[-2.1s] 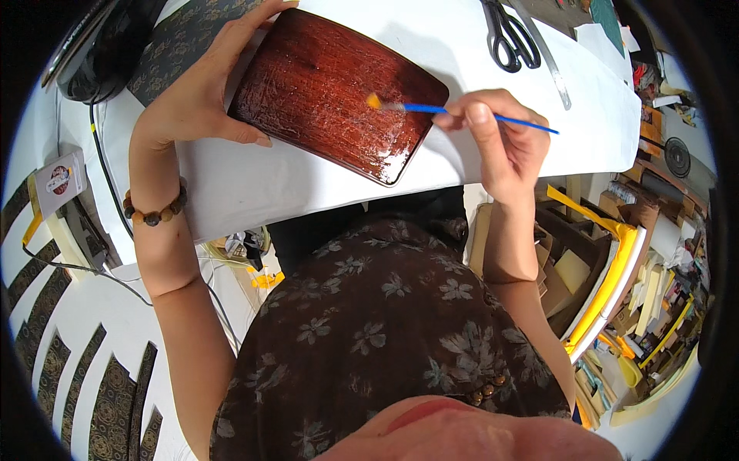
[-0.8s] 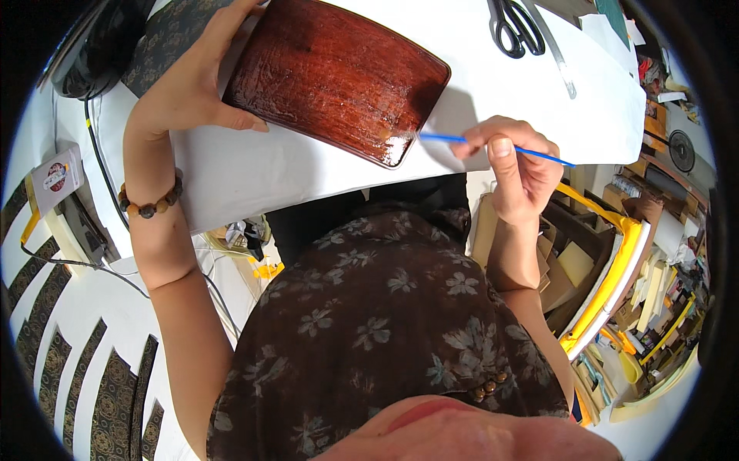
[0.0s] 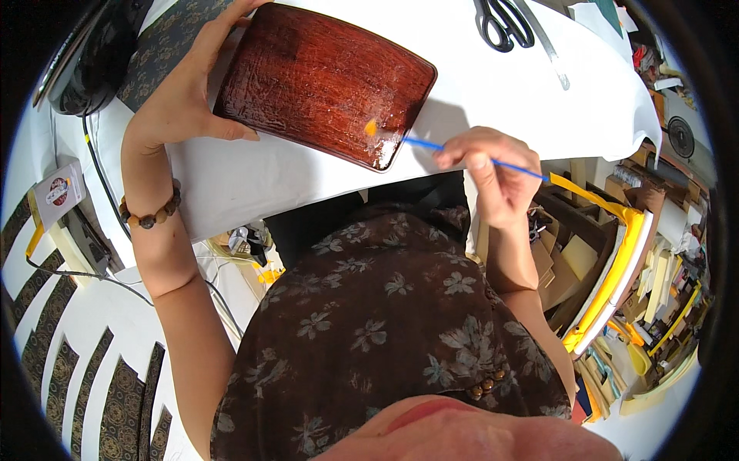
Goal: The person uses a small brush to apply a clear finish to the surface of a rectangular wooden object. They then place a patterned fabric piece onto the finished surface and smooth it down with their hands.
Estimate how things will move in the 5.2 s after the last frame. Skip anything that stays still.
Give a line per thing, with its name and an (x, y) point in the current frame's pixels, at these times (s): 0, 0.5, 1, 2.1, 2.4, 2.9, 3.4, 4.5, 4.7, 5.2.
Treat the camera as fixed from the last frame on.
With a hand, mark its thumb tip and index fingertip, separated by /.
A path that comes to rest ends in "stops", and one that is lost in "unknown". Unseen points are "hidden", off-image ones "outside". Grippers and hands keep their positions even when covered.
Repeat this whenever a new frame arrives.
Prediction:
rectangular red-brown wooden tray: (324, 83) (328, 83) (349, 67) (313, 88) (317, 84) (316, 83) (316, 82) (313, 80) (315, 82) (318, 85)
small blue paintbrush: (460, 152) (492, 123) (471, 66) (313, 72) (317, 91) (321, 109) (313, 102) (338, 144) (343, 141) (386, 113)
left hand: (248, 141)/outside (247, 142)/outside (258, 77)/outside (299, 180)/(171, 101) (300, 181)/(174, 103) (297, 172)/(163, 105) (301, 173)/(170, 98) (293, 172)/(172, 96) unknown
right hand: (478, 145)/(455, 146) (505, 135)/(485, 132) (527, 68)/(496, 69) (315, 72)/(307, 72) (311, 89)/(302, 96) (315, 95)/(314, 108) (330, 102)/(326, 114) (342, 140)/(340, 148) (353, 131)/(350, 138) (393, 100)/(386, 109)

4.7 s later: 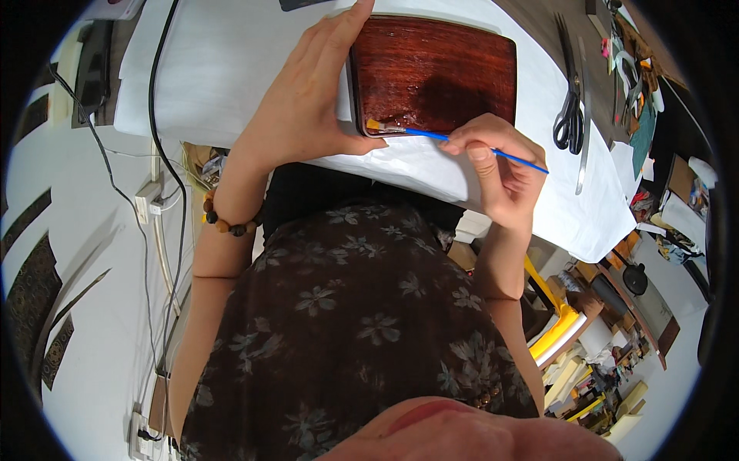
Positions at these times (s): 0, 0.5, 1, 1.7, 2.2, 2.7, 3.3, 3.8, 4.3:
small blue paintbrush: (460, 141) (498, 144) (497, 126) (508, 96) outside outside (655, 145) (655, 180) (640, 141)
blue floral fabric piece: (304, 3) (304, 3) (304, 3) (304, 3) (304, 3) outside (550, 45) (585, 88) (549, 71)
right hand: (473, 139)/(466, 142) (510, 140)/(500, 142) (513, 130)/(502, 127) (522, 100)/(510, 95) outside outside (609, 100)/(623, 147) (638, 152)/(629, 184) (601, 112)/(616, 151)

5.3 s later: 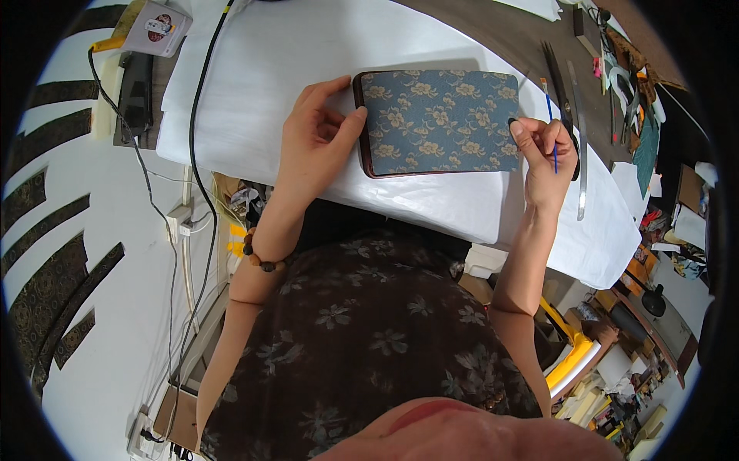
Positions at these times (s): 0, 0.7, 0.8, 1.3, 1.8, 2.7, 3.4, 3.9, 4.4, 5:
small blue paintbrush: (552, 124) (548, 125) (549, 126) (549, 127) (543, 98) (476, 83) (530, 104) (538, 137) (478, 76) (528, 120)
left hand: (362, 114)/(351, 85) (374, 126)/(352, 85) (375, 127)/(353, 85) (368, 127)/(351, 83) (413, 142)/(425, 96) (431, 161)/(432, 109) (413, 160)/(406, 113) (411, 171)/(404, 86) (433, 143)/(428, 83) (433, 111)/(422, 58)
right hand: (516, 124)/(544, 151) (510, 127)/(538, 151) (510, 127)/(536, 150) (498, 126)/(524, 151) (489, 98)/(511, 105) (448, 123)/(455, 121) (483, 116)/(495, 105) (471, 156)/(510, 155) (458, 111)/(458, 98) (491, 142)/(503, 114)

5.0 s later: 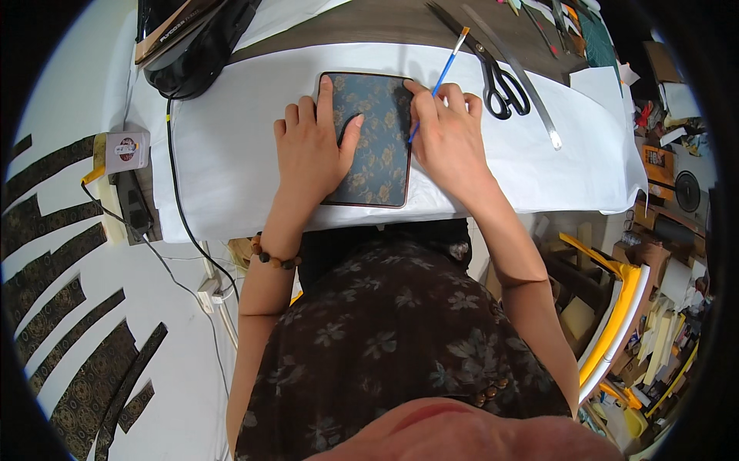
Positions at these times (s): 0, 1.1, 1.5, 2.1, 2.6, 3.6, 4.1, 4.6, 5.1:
rectangular red-brown wooden tray: (365, 138) (358, 127) (353, 134) (356, 132) (356, 131) (356, 150) (355, 124) (365, 142) (368, 141)
small blue paintbrush: (440, 83) (451, 115) (401, 77) (408, 68) (439, 57) (419, 62) (459, 67) stops
blue floral fabric piece: (365, 138) (358, 127) (353, 134) (356, 132) (356, 131) (356, 150) (356, 126) (365, 144) (368, 143)
left hand: (356, 121)/(324, 84) (358, 156)/(304, 125) (350, 131)/(311, 100) (353, 134)/(322, 106) (318, 118)/(273, 101) (356, 120)/(341, 105) (287, 109)/(297, 79) (289, 115)/(309, 97) (291, 113)/(309, 102)
right hand: (418, 122)/(413, 92) (426, 149)/(426, 129) (382, 115)/(379, 93) (382, 105)/(388, 77) (391, 79)/(416, 73) (362, 108)/(402, 85) (405, 72)/(408, 37) (415, 79)/(412, 40) (416, 75)/(416, 34)

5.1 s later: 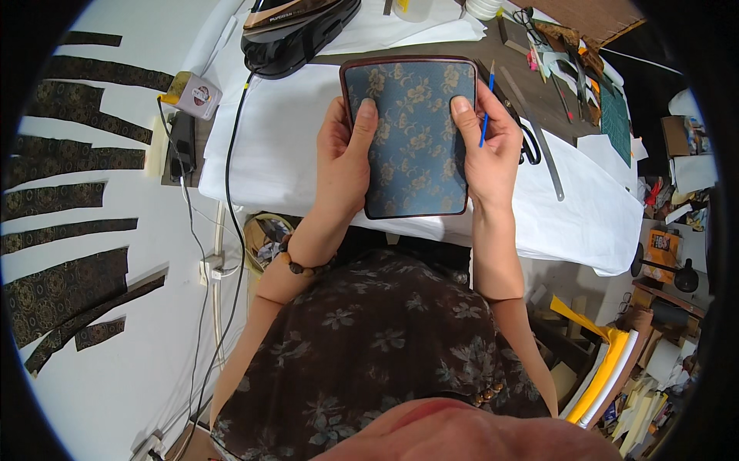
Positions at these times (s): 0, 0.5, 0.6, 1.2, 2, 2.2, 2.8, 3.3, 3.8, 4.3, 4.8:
rectangular red-brown wooden tray: (412, 138) (408, 136) (405, 137) (376, 102) (397, 83) (398, 84) (398, 86) (400, 96) (404, 107) (396, 107) (399, 115)
small blue paintbrush: (487, 103) (486, 103) (484, 103) (478, 132) (499, 108) (501, 106) (501, 103) (501, 112) (505, 121) (500, 118) (500, 105)
blue floral fabric piece: (412, 139) (407, 137) (405, 137) (376, 102) (397, 83) (398, 84) (398, 86) (400, 96) (404, 108) (396, 109) (399, 116)
left hand: (368, 100)/(378, 101) (364, 101)/(375, 97) (363, 103)/(374, 99) (299, 113)/(322, 87) (326, 104)/(331, 90) (338, 104)/(342, 91) (337, 103)/(341, 94) (321, 93)/(336, 84) (347, 91)/(348, 80) (311, 84)/(332, 82) (309, 82)/(332, 86)
right hand: (455, 98)/(461, 75) (453, 96)/(451, 76) (453, 96)/(450, 76) (435, 122)/(456, 94) (471, 93)/(460, 74) (474, 92)/(464, 73) (469, 93)/(464, 73) (472, 95)/(463, 77) (484, 89)/(468, 83) (476, 87)/(462, 86) (473, 72)/(459, 90)

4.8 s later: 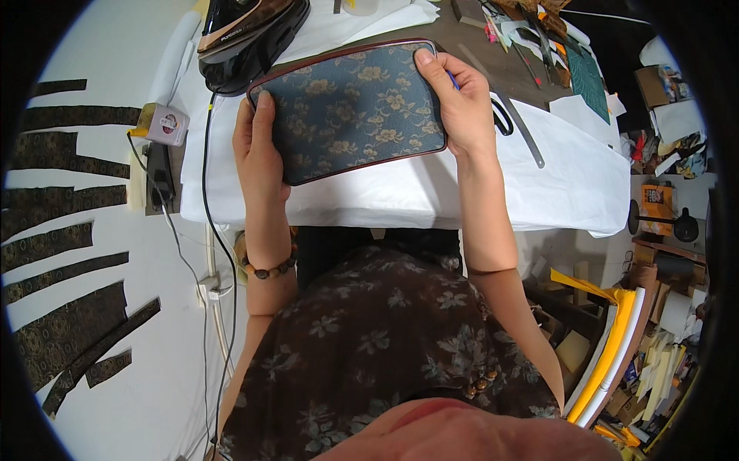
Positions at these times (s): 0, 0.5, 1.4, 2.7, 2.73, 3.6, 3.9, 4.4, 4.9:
rectangular red-brown wooden tray: (351, 109) (355, 117) (362, 107) (342, 78) (348, 77) (339, 98) (339, 102) (351, 113) (347, 124)
small blue paintbrush: (453, 80) (466, 91) (476, 85) (403, 98) (411, 96) (416, 79) (416, 80) (421, 83) (412, 82)
blue floral fabric piece: (351, 111) (355, 117) (362, 107) (342, 78) (348, 77) (339, 98) (339, 102) (351, 113) (347, 124)
left hand: (259, 95)/(283, 94) (263, 91)/(287, 87) (286, 108)/(294, 85) (316, 135)/(285, 117) (306, 132)/(282, 113) (315, 102)/(293, 85) (294, 90)/(294, 81) (308, 91)/(308, 86) (293, 77)/(302, 79)
right hand: (418, 53)/(408, 73) (428, 54)/(421, 73) (439, 54)/(423, 62) (371, 97)/(378, 68) (375, 96)/(382, 65) (377, 83)/(379, 59) (381, 85)/(380, 61) (383, 73)/(380, 79) (372, 75)/(373, 85)

